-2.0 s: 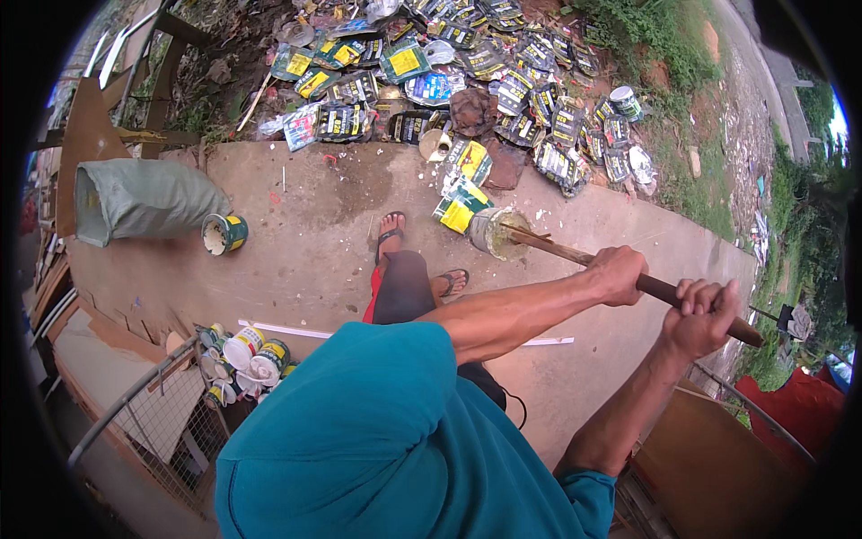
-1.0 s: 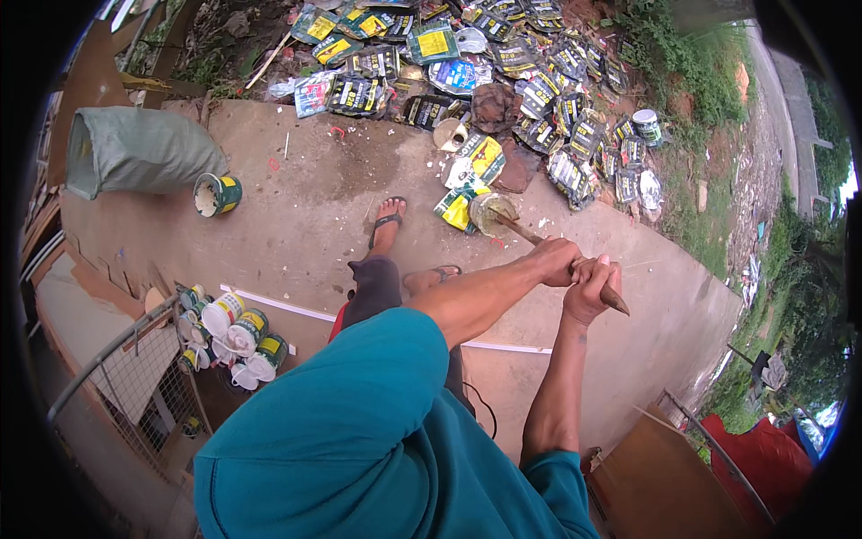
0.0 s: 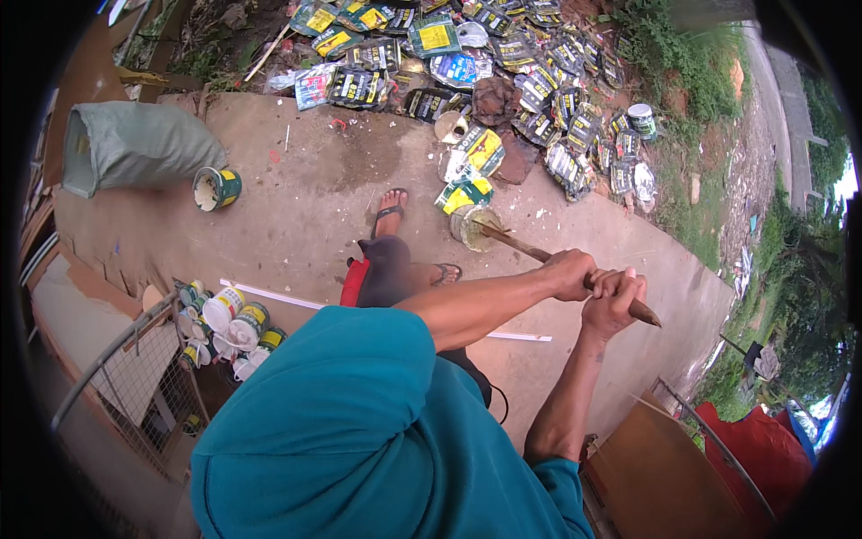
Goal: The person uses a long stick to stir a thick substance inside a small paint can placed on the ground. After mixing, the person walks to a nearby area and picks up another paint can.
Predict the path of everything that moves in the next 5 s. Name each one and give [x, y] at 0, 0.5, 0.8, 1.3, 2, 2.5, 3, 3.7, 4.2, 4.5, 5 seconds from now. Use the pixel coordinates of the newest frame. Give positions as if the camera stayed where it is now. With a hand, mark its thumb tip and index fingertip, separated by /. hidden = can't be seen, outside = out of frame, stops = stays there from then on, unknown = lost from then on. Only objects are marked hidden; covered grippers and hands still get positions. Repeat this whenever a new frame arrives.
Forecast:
wooden stick tamper with concrete-filled can head: [528, 249] [597, 234] [560, 206] [575, 239] [494, 247] [518, 220] [471, 197] [586, 246] [542, 224] [555, 263] [577, 333]
left hand: [586, 295]/[585, 289] [670, 289]/[670, 280] [596, 230]/[588, 226] [635, 281]/[631, 279] [539, 280]/[534, 277] [581, 259]/[575, 257] [507, 242]/[497, 241] [664, 295]/[661, 292] [583, 239]/[575, 241] [573, 297]/[573, 278] [325, 247]/[312, 244]
right hand: [637, 273]/[623, 290] [740, 272]/[720, 292] [622, 213]/[614, 227] [693, 272]/[680, 286] [565, 262]/[556, 279] [646, 243]/[631, 258] [516, 228]/[511, 244] [757, 299]/[732, 316] [604, 231]/[601, 246] [629, 302]/[620, 313] [619, 350]/[610, 358]

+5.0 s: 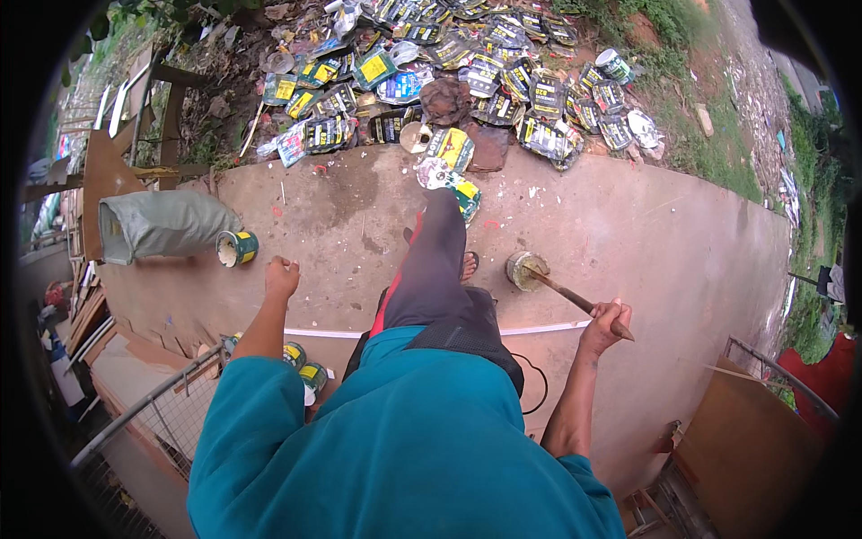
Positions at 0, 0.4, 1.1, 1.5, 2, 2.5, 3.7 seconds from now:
wooden stick tamper with concrete-filled can head: [558, 288] [565, 303] [562, 289] [547, 283] [512, 260] [371, 287] [391, 255]
left hand: [299, 263]/[290, 264] [368, 252]/[356, 247] [332, 331]/[320, 330] [319, 325]/[309, 325] [321, 372]/[314, 373] [270, 294]/[264, 293] [301, 386]/[305, 393]
right hand: [619, 298]/[611, 310] [633, 323]/[624, 333] [643, 282]/[634, 294] [617, 273]/[607, 289] [539, 229]/[540, 251] [542, 348]/[505, 400] [444, 220]/[442, 243]

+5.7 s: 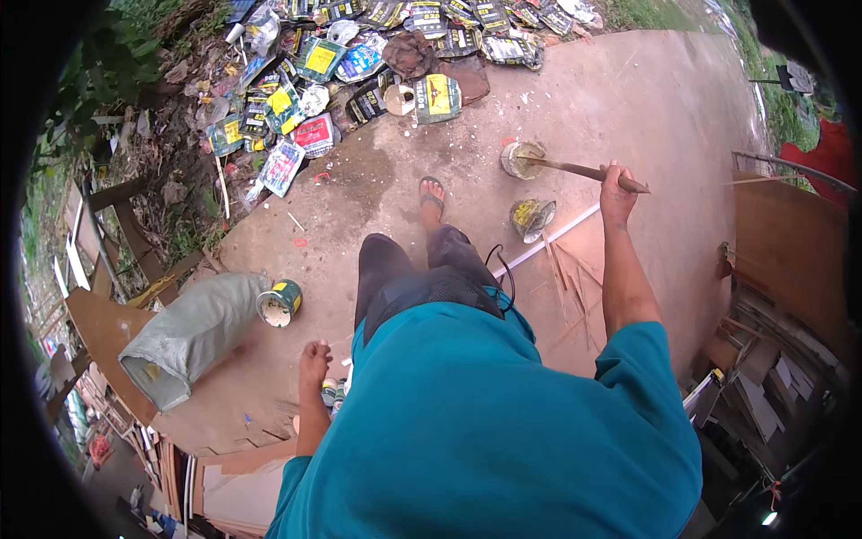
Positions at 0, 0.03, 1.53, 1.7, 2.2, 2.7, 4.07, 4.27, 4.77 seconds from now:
wooden stick tamper with concrete-filled can head: [560, 166] [561, 167] [547, 173] [544, 173] [548, 173] [553, 162] [501, 221] [434, 206] [484, 225]
left hand: [322, 343]/[325, 349] [319, 328]/[321, 333] [347, 385]/[351, 389] [359, 392]/[361, 398] [341, 359]/[345, 360] [367, 359]/[374, 371] [697, 200]/[679, 196] [500, 169]/[491, 181] [634, 200]/[631, 197]
right hand: [612, 164]/[604, 171] [615, 167]/[607, 174] [605, 159]/[602, 166] [605, 160]/[602, 167] [605, 159]/[600, 167] [589, 147]/[589, 153] unknown

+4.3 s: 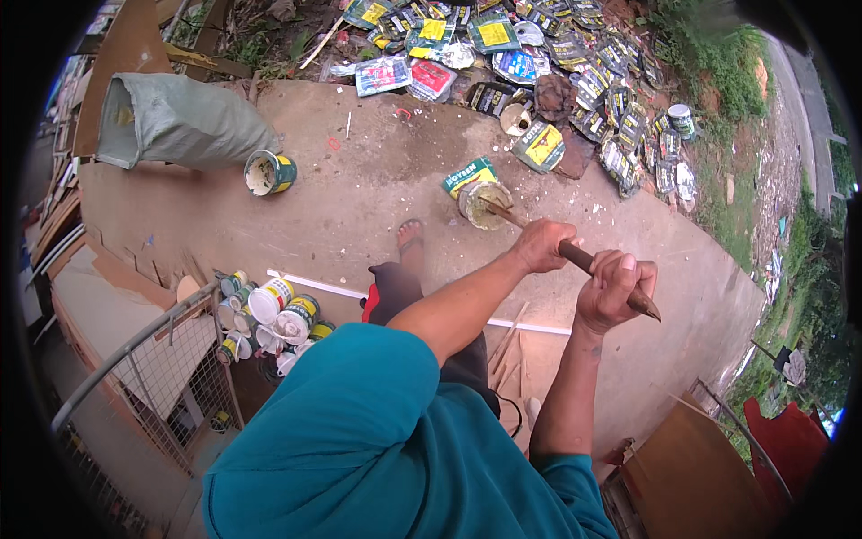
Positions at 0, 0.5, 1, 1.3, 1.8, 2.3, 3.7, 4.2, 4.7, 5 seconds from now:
wooden stick tamper with concrete-filled can head: [519, 222] [567, 273] [613, 247] [516, 197] [575, 245] [508, 195] [534, 173] [599, 239] [544, 212] [466, 179]
left hand: [580, 243]/[564, 246] [683, 346]/[683, 342] [814, 417]/[817, 392] [575, 222]/[566, 216] [732, 331]/[729, 317] [581, 230]/[574, 220] [586, 231]/[578, 226] [722, 322]/[721, 311] [744, 307]/[737, 294] [526, 213]/[519, 204]
right hand: [629, 259]/[623, 270] [812, 388]/[779, 412] unknown

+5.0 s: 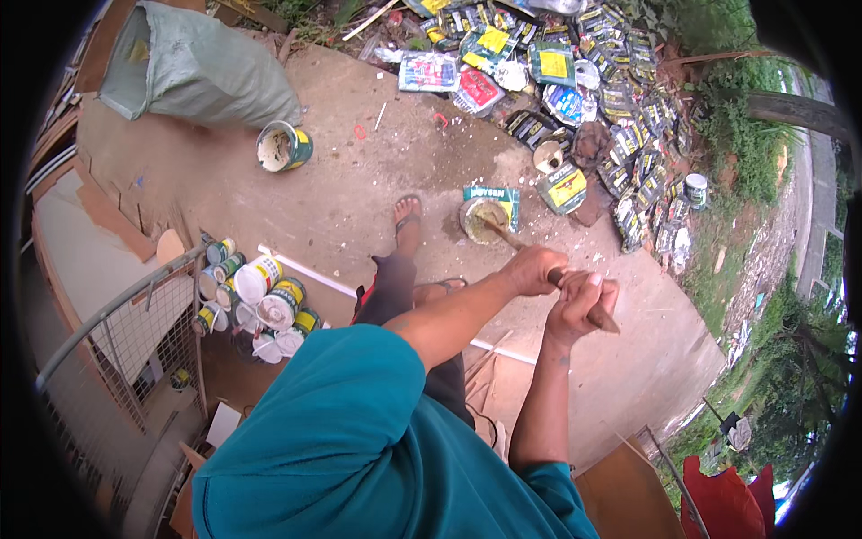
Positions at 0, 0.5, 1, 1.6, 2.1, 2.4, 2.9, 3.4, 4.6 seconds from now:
wooden stick tamper with concrete-filled can head: [516, 243] [601, 312] [586, 252] [626, 289] [520, 240] [575, 262] [571, 218] [590, 290] [604, 376]
left hand: [557, 282]/[553, 272] [691, 424]/[693, 416] [621, 262]/[615, 258] [673, 332]/[672, 328] [562, 279]/[548, 274] [624, 312]/[627, 309] [607, 239]/[603, 239] [624, 333]/[612, 330] [516, 253]/[502, 239]
right hand: [596, 279]/[587, 292] [779, 455]/[749, 475] [657, 256]/[649, 269] [766, 350]/[752, 364] [594, 269]/[589, 285] [718, 319]/[702, 332] [659, 233]/[659, 246] [671, 356]/[663, 366] [628, 406]/[621, 413]

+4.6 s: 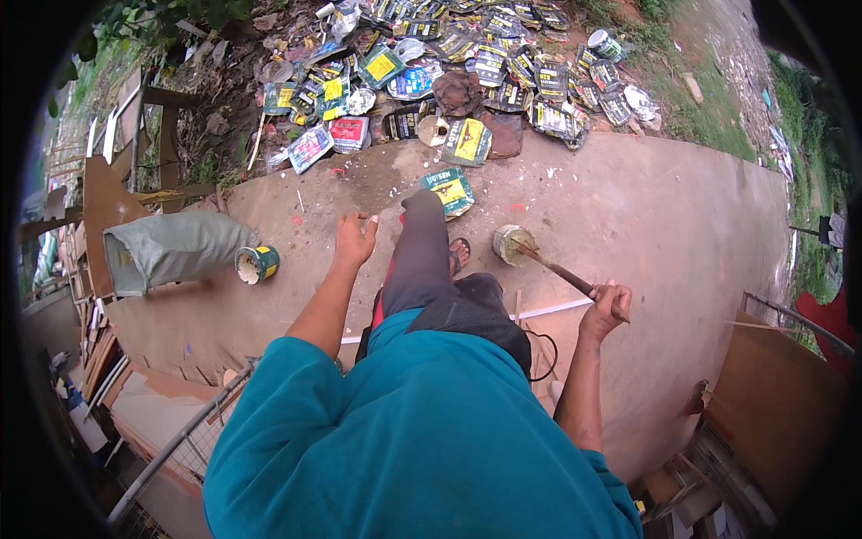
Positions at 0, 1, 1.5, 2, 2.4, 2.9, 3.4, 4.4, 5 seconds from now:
wooden stick tamper with concrete-filled can head: [552, 267] [562, 218] [608, 160] [567, 143] [608, 201] [628, 246] [635, 237] [631, 234] [607, 238]
left hand: [376, 221]/[364, 220] [379, 198]/[372, 203] [354, 193]/[344, 203] [346, 187]/[336, 195] [344, 225]/[338, 236] [354, 207]/[346, 216] [390, 266]/[383, 272] [385, 296]/[382, 303] [341, 315]/[341, 323]
right hand: [613, 281]/[610, 295] [617, 210]/[605, 228] [738, 180]/[728, 201] [636, 140]/[628, 157] [699, 219]/[689, 231] [697, 252]/[684, 261] [698, 229]/[691, 237] [706, 221]/[698, 228] [679, 229]/[672, 237]

